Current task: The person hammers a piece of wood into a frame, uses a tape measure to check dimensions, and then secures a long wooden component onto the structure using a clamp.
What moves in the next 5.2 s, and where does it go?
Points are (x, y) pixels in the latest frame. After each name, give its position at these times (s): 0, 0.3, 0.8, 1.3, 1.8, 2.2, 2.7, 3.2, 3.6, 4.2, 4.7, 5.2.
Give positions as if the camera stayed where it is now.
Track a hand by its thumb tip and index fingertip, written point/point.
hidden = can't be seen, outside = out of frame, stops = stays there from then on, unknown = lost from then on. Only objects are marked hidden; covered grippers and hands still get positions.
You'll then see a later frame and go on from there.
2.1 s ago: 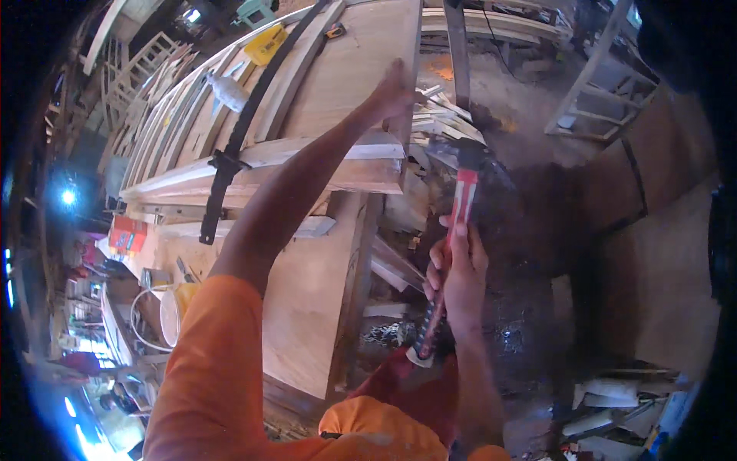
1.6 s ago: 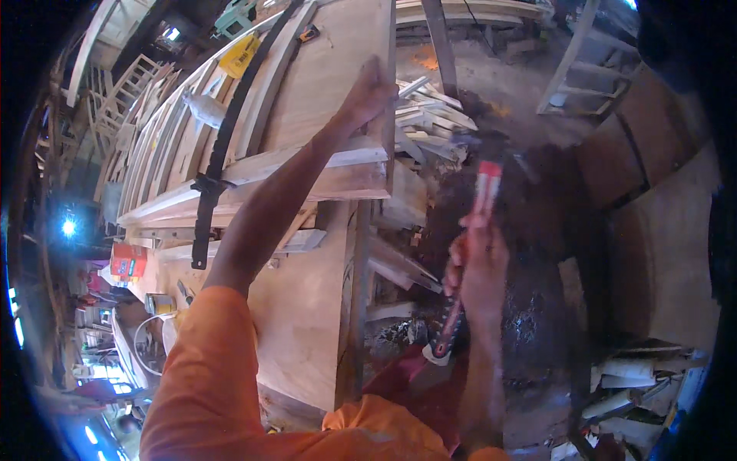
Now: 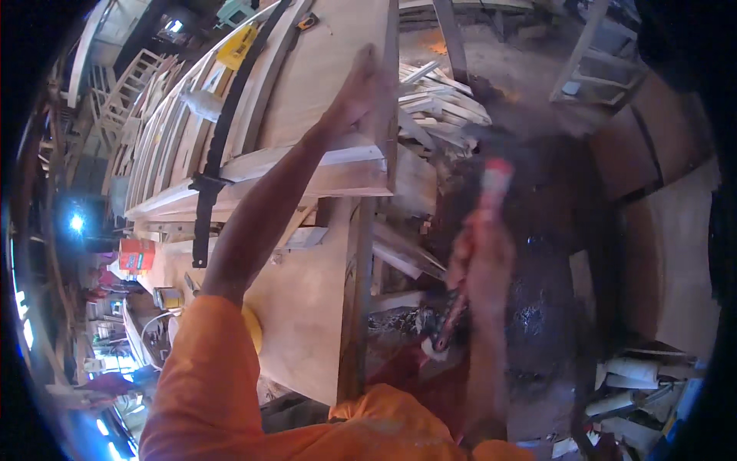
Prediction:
red-handled claw hammer: (484, 219) (485, 221) (419, 216) (483, 218) (455, 232) (414, 216) (434, 219) (518, 248) (533, 416) (360, 170) (393, 140) (551, 340)
wooden strip with mitered ends: (389, 75) (388, 76) (387, 78) (389, 77) (383, 64) (384, 67) (385, 73) (389, 60) (385, 34) stops
left hand: (388, 73)/(373, 53) (388, 73)/(371, 45) (386, 72)/(371, 46) (386, 75)/(368, 49) (393, 57)/(373, 47) (391, 60)/(368, 39) (395, 63)/(373, 43) (401, 52)/(373, 39) (337, 38)/(329, 25) (364, 152)/(344, 128) (363, 145)/(347, 125) (347, 147)/(333, 127)
right hand: (452, 205)/(443, 229) (471, 210)/(453, 225) (465, 216)/(444, 229) (465, 215)/(445, 229) (460, 232)/(442, 248) (423, 218)/(409, 235) (431, 214)/(419, 230) (516, 258)/(500, 269) (546, 374)/(542, 382) (409, 161)/(431, 141) (406, 124)/(429, 122) (545, 338)/(551, 336)

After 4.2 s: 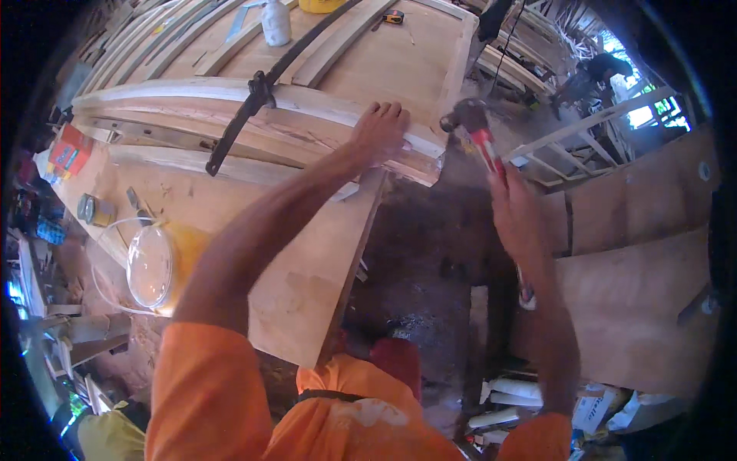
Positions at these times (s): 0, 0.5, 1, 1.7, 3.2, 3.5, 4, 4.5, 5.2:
red-handled claw hammer: (495, 171) (480, 157) (470, 333) (490, 362) (458, 17) (426, 3) (372, 47) (383, 41) (383, 41)
black and orange tape measure: (394, 17) (394, 17) (394, 17) (394, 17) (394, 17) (374, 19) (433, 7) (441, 8) (472, 3)
left hand: (406, 146)/(402, 120) (406, 140)/(403, 119) (385, 134)/(385, 112) (367, 63)/(382, 49) (380, 26)/(368, 20) (374, 28)/(356, 23) (440, 6)/(412, 4) (447, 18)/(429, 9) (467, 4)/outside
right hand: (494, 176)/(499, 170) (470, 149)/(476, 154) (468, 334)/(471, 335) (479, 341)/(479, 345) (475, 15)/(466, 13) (438, 4)/(424, 1) (406, 29)/(381, 21) (447, 21)/(422, 8) outside/(447, 6)

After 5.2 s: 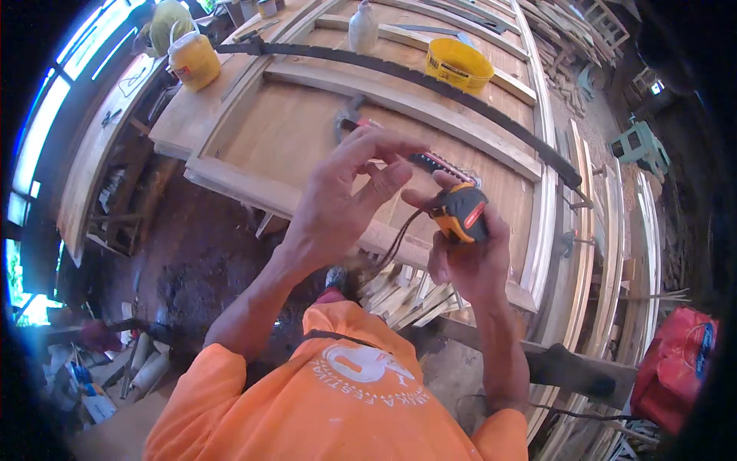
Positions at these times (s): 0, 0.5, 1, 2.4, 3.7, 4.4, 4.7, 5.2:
black and orange tape measure: (461, 213) (448, 227) (486, 188) (571, 247) (561, 256) (560, 253) (560, 252) (555, 249)
left hand: (408, 170)/(420, 144) (428, 227)/(420, 208) (269, 111)/(284, 107) (195, 113)/(195, 119) (196, 113)/(196, 116) stops
right hand: (495, 198)/(438, 171) (485, 210)/(441, 205) (505, 188)/(501, 176) (565, 245)/(567, 242) (560, 249)/(562, 246) (557, 247)/(561, 243) stops

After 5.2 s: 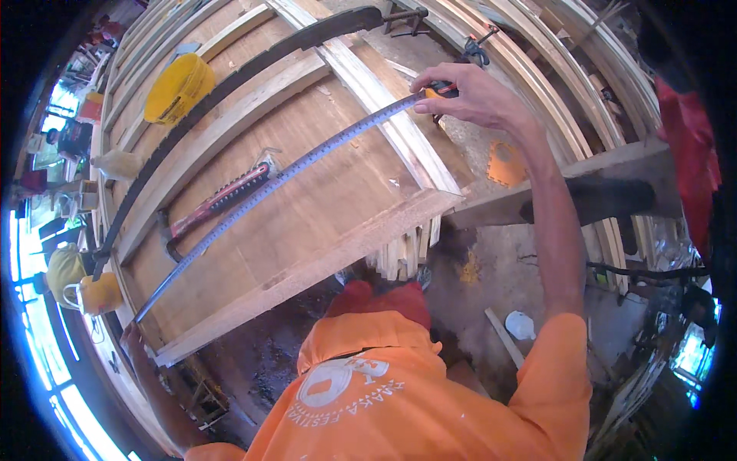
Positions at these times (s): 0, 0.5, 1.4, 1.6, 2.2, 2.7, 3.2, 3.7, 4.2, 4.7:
left hand: (132, 318)/(134, 316) (132, 317)/(135, 317) (132, 315)/(132, 313) (132, 315)/(132, 312) (124, 312)/(119, 311) (369, 160)/(362, 129) (407, 57)/(393, 32) (351, 91)/(350, 79) (414, 87)/(435, 79) (419, 89)/(439, 76)
right hand: (419, 105)/(420, 88) (423, 96)/(422, 84) (437, 88)/(434, 80) (439, 89)/(435, 80) (434, 89)/(432, 81) (418, 87)/(415, 80) (429, 73)/(433, 75) (426, 77)/(431, 77) (423, 79)/(428, 82) (432, 71)/(438, 75)

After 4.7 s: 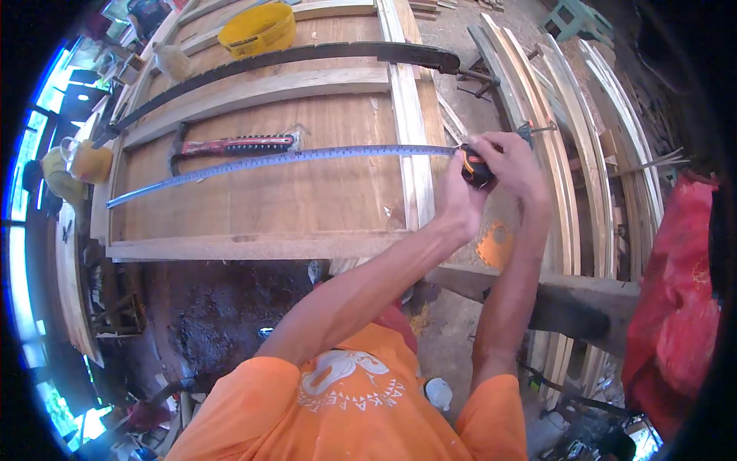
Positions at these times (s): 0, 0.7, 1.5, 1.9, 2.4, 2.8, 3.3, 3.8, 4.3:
red-handled claw hammer: (226, 146) (226, 146) (226, 146) (226, 146) (226, 146) (223, 147) (262, 213) (357, 277) (373, 281)
black and orange tape measure: (476, 166) (478, 156) (437, 143) (245, 161) (218, 213) (185, 201) stops
left hand: (454, 145)/(477, 143) (459, 141)/(482, 151) (412, 117)/(444, 130) (225, 158)/(238, 159) (142, 191)/(152, 173) (160, 127)/(167, 111) (137, 99)/(146, 80) (266, 266)/(294, 226) (265, 261)/(295, 224)
right hand: (473, 136)/(478, 142) (565, 136)/(555, 132) (552, 122)/(533, 111) (242, 182)/(245, 156) (225, 223)/(226, 191) (222, 163)/(221, 144) (272, 239)/(284, 218) (366, 334)/(374, 279) (385, 336)/(390, 281)

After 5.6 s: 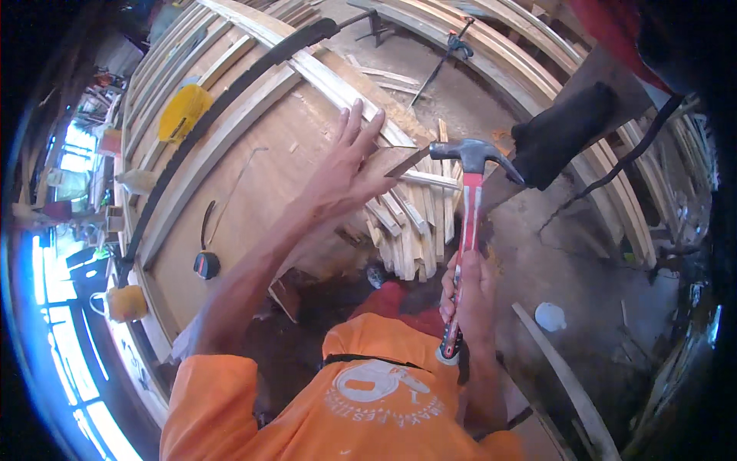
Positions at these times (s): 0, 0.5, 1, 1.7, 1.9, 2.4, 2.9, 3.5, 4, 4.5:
red-handled claw hammer: (470, 225) (467, 220) (460, 222) (461, 222) (480, 218) (479, 252) (179, 200) (200, 215) (187, 218) (187, 218)
black and orange tape measure: (206, 265) (206, 265) (206, 265) (206, 265) (206, 265) (206, 265) (206, 265) (206, 265) (197, 242) (88, 232)
wooden strip with mitered ends: (302, 236) (306, 238) (295, 248) (292, 254) (293, 256) (281, 259) (257, 272) (293, 267) (286, 267) (284, 271)
left hand: (392, 177)/(379, 106) (380, 177)/(379, 110) (383, 180)/(376, 109) (388, 179)/(377, 108) (385, 178)/(376, 108) (390, 175)/(380, 110) (410, 168)/(404, 125) (443, 155)/(436, 127) (427, 168)/(424, 129) (425, 167)/(412, 104)
right hand: (474, 251)/(454, 267) (468, 247)/(448, 267) (469, 242)/(452, 265) (477, 237)/(458, 257) (480, 246)/(464, 260) (476, 259)/(469, 252) (200, 189)/(196, 175) (217, 218)/(198, 209) (214, 252)/(192, 237) (81, 209)/(86, 224)

